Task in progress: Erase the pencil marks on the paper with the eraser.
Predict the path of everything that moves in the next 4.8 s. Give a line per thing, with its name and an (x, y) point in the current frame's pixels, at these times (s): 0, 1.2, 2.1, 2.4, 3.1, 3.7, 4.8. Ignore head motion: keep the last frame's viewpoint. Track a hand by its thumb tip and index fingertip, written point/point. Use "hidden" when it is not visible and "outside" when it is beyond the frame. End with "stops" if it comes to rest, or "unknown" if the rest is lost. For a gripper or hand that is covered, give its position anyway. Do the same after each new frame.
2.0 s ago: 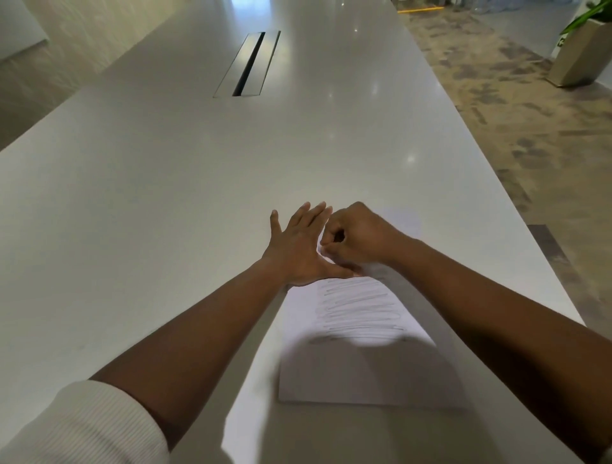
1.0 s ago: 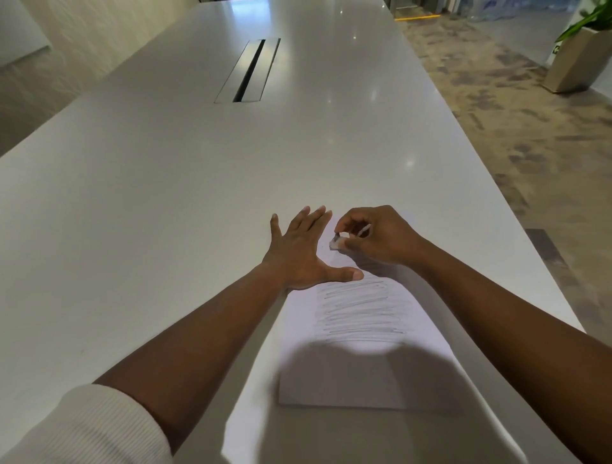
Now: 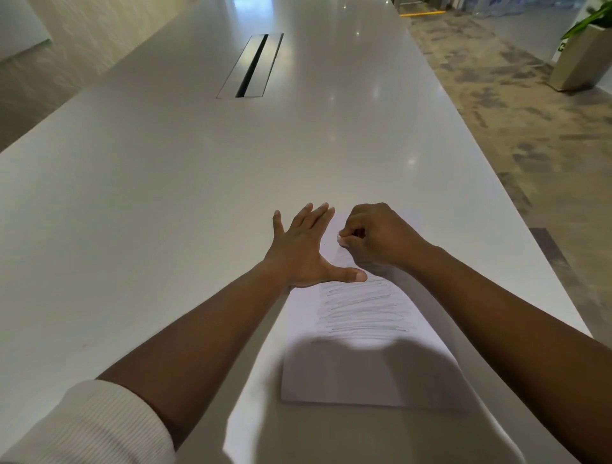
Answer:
small white eraser: (340, 238) (330, 244) (321, 271) (327, 254) (335, 244) (341, 252) (324, 261)
left hand: (364, 274)/(332, 206) (362, 277)/(331, 206) (343, 296)/(320, 219) stops
right hand: (343, 239)/(342, 240) (332, 242)/(334, 245) (326, 270)/(329, 275) (329, 250)/(328, 254) (339, 244)/(338, 247) (345, 253)/(347, 257) (327, 256)/(328, 261)

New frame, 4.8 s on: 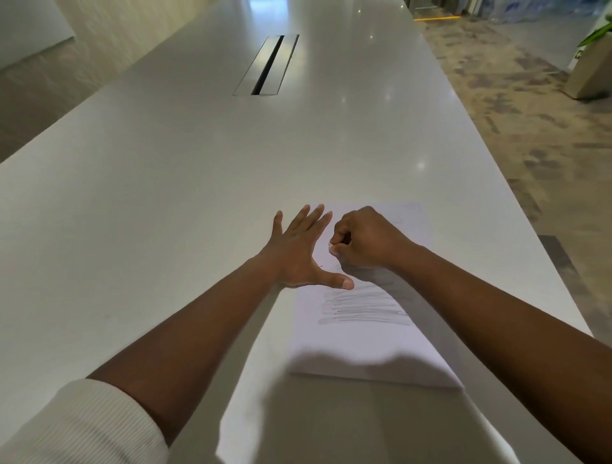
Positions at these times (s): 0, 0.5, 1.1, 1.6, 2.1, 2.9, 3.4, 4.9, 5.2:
small white eraser: (332, 249) (332, 250) (327, 272) (330, 270) (333, 268) (339, 258) (342, 264) (331, 293) (344, 255)
left hand: (351, 282)/(330, 210) (348, 301)/(342, 225) (347, 309)/(334, 231) stops
right hand: (335, 244)/(335, 249) (335, 246)/(340, 251) (334, 271)/(334, 277) (336, 269)/(337, 276) (339, 268)/(340, 277) (344, 256)/(346, 263) (349, 260)/(353, 268) (337, 293)/(342, 301) (349, 254)/(351, 261)

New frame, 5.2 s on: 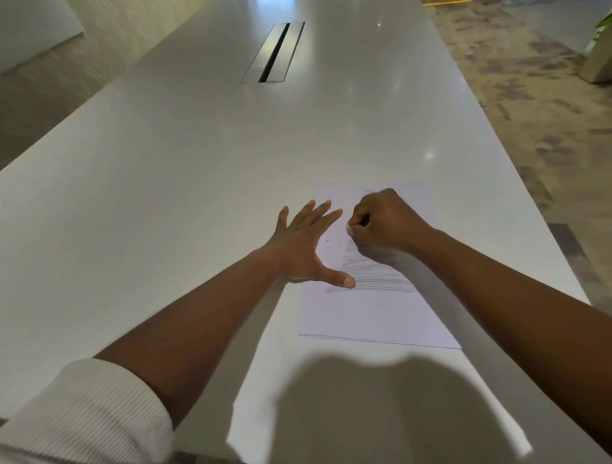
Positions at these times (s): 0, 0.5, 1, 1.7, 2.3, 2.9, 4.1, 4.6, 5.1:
small white eraser: (349, 230) (341, 232) (334, 252) (338, 253) (337, 249) (331, 274) (330, 290) (333, 289) (335, 283)
left hand: (353, 283)/(340, 209) (352, 282)/(340, 208) (354, 281)/(339, 207) (354, 290)/(341, 216) (351, 321)/(341, 231) (354, 315)/(337, 231) stops
right hand: (354, 228)/(356, 235) (344, 231)/(344, 234) (338, 250)/(341, 253) (339, 252)/(341, 253) (339, 248)/(343, 248) (337, 274)/(340, 277) (336, 286)/(340, 292) (340, 286)/(343, 292) (341, 282)/(344, 285)

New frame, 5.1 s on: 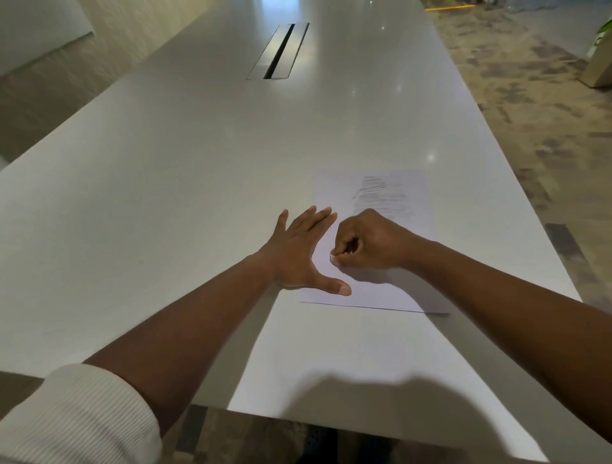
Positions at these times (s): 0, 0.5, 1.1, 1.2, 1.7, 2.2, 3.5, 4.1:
small white eraser: (333, 258) (337, 252) (342, 238) (342, 241) (342, 238) (343, 234) (340, 249) (352, 230)
right hand: (338, 257)/(341, 260) (341, 250)/(343, 254) (347, 237)/(349, 242) (348, 242)/(350, 246) (348, 239)/(350, 243) (348, 235)/(349, 239) (344, 247)/(347, 250) (355, 229)/(357, 233)

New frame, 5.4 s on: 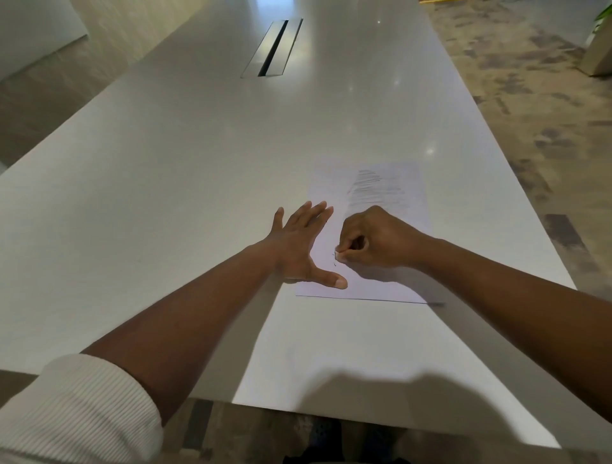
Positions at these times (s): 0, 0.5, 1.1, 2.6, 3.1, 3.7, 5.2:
small white eraser: (338, 255) (342, 249) (353, 222) (349, 232) (341, 244) (340, 249) (347, 226)
left hand: (345, 283)/(329, 206) (345, 283)/(329, 207) (345, 284)/(329, 206) (354, 278)/(341, 205) (358, 277)/(348, 208) (358, 277)/(346, 206) (359, 281)/(340, 202)
right hand: (342, 255)/(344, 256) (347, 246)/(351, 250) (357, 220)/(357, 225) (349, 224)/(343, 219) (343, 247)/(344, 247) (346, 247)/(345, 252) (349, 227)/(350, 229)

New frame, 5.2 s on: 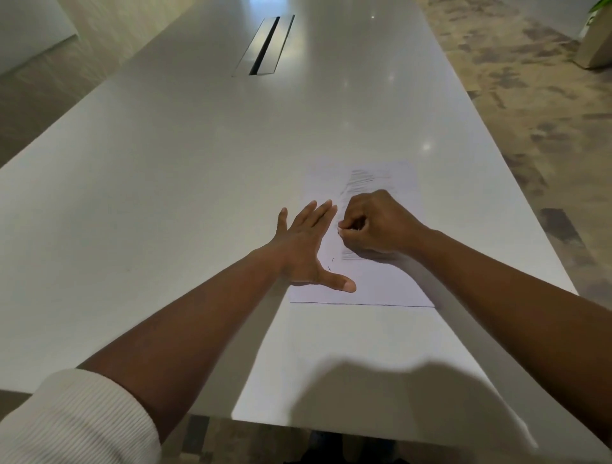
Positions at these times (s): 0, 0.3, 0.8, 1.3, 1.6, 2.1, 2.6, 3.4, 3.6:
small white eraser: (340, 231) (334, 251) (338, 228) (347, 216) (345, 219) (345, 222) (344, 203) (339, 209) (340, 206)
left hand: (354, 287)/(333, 205) (353, 287)/(333, 205) (353, 287)/(333, 204) (353, 286)/(334, 204) (358, 252)/(337, 202) (355, 247)/(340, 184) stops
right hand: (343, 231)/(344, 233) (338, 249)/(341, 253) (340, 227)/(340, 230) (349, 215)/(347, 213) (348, 217)/(346, 217) (345, 223)/(347, 217) (348, 200)/(345, 206) (345, 207)/(341, 214) (346, 205)/(346, 213)

